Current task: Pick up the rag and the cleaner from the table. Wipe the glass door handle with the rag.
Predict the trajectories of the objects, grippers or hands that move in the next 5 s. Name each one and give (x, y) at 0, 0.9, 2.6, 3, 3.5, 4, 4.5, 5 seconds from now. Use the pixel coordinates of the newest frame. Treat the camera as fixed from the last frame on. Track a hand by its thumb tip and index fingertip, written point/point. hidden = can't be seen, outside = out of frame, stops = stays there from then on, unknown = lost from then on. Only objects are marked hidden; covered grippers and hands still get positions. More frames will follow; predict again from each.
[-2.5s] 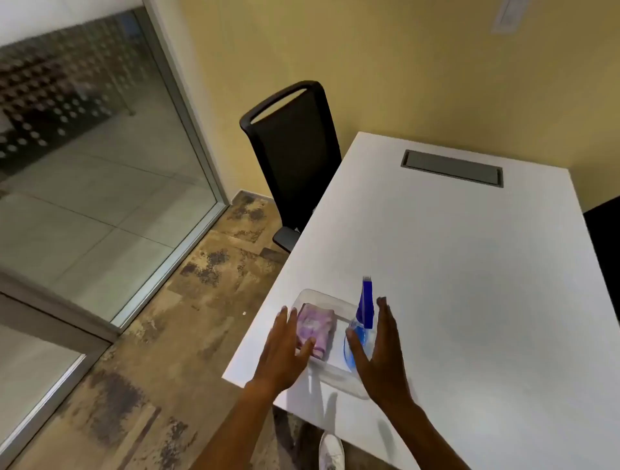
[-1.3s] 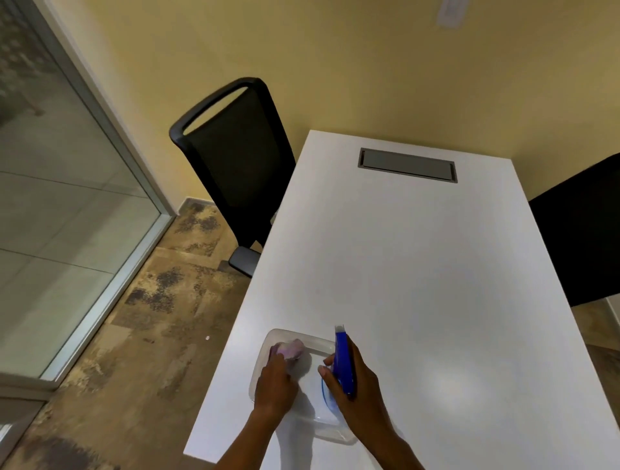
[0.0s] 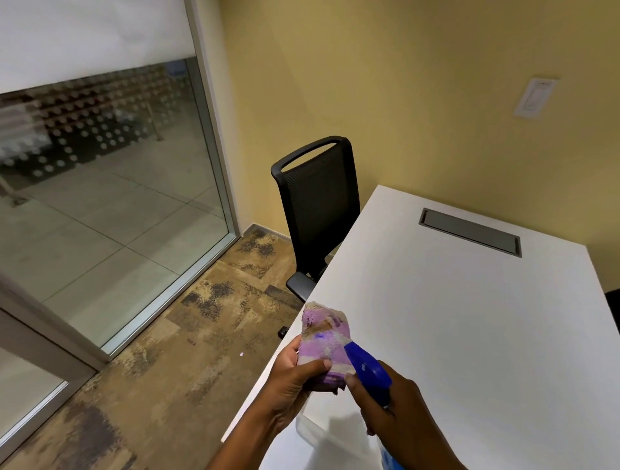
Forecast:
purple patterned rag: (325, 345) (344, 357) (332, 383) (248, 368) (51, 376) outside outside outside
blue spray cleaner bottle: (380, 407) (439, 439) (475, 464) hidden hidden hidden hidden hidden
left hand: (335, 370)/(326, 341) (348, 381)/(341, 353) (339, 413)/(330, 377) (259, 396)/(252, 359) (56, 412)/(70, 372) outside outside outside
right hand: (345, 381)/(354, 372) (415, 406)/(412, 388) (386, 447)/(379, 452) (260, 385)/(259, 380) (41, 417)/(54, 398) outside outside outside

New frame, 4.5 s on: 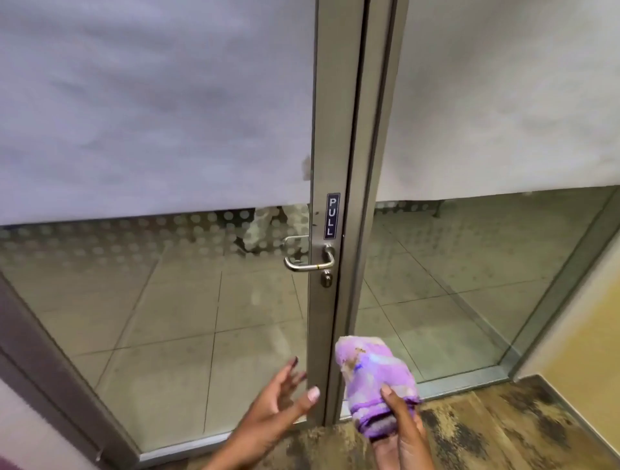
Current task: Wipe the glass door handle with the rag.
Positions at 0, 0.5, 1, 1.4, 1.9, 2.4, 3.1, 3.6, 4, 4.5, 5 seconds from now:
purple patterned rag: (376, 383) (347, 257) (324, 264) (293, 263) (318, 261) (282, 257) (311, 262) (290, 251) (324, 216) (312, 232) (309, 239)
left hand: (323, 398)/(299, 359) (288, 191)/(291, 161) (289, 169)/(297, 145) (292, 173)/(297, 147) stops
right hand: (373, 391)/(373, 377) (348, 279)/(350, 262) (326, 282)/(330, 255) (293, 281)/(300, 256) (325, 274)/(323, 253) (280, 276)/(285, 250) (316, 274)/(315, 255) (292, 263)/(294, 246) (323, 231)/(333, 206) (312, 243)/(317, 223) (308, 251)/(313, 230)

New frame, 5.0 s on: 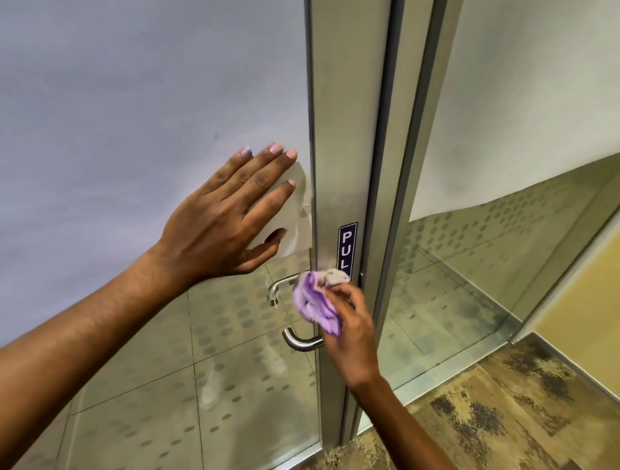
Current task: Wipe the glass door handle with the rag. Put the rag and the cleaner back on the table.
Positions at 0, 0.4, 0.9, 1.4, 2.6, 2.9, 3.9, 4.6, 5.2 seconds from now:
purple patterned rag: (318, 299) (347, 238) (324, 294) (403, 307) (295, 385) (419, 370) hidden hidden hidden
left hand: (282, 217)/(282, 168) (282, 217)/(282, 170) (282, 218)/(282, 171) (282, 216)/(281, 170) (283, 227)/(278, 173) (290, 232)/(282, 177) unknown
right hand: (319, 318)/(323, 284) (349, 261)/(358, 224) (314, 312)/(324, 286) (397, 320)/(395, 296) (304, 404)/(284, 367) (406, 383)/(412, 355) unknown

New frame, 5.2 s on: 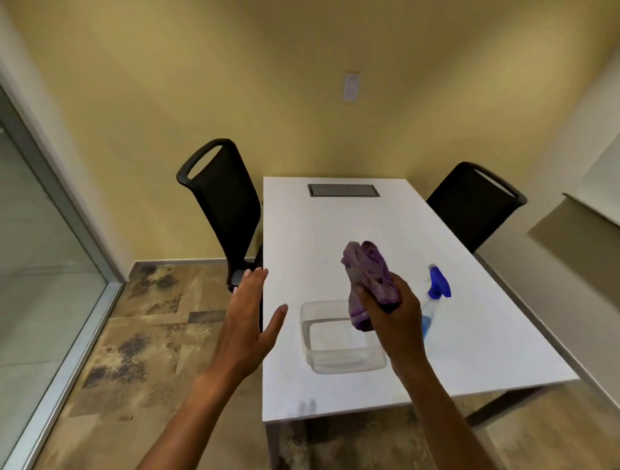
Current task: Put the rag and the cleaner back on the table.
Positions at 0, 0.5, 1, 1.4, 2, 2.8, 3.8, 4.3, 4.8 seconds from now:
purple patterned rag: (368, 281) (330, 301) (317, 325) (318, 333) (317, 334) (325, 331) stops
blue spray cleaner bottle: (431, 303) (431, 303) (431, 303) (431, 303) (431, 303) (428, 295) (425, 257) (377, 283) (370, 293)
left hand: (284, 306)/(263, 267) (306, 312)/(287, 296) (313, 342)/(296, 329) (314, 338)/(296, 329) (311, 340)/(297, 329) (316, 329)/(300, 322) stops
right hand: (359, 288)/(372, 275) (327, 310)/(331, 309) (311, 335)/(319, 316) (316, 328)/(317, 320) (309, 330)/(312, 318) (424, 306)/(445, 299) (418, 261)/(430, 260) (364, 287)/(371, 284) (355, 294)/(367, 288)

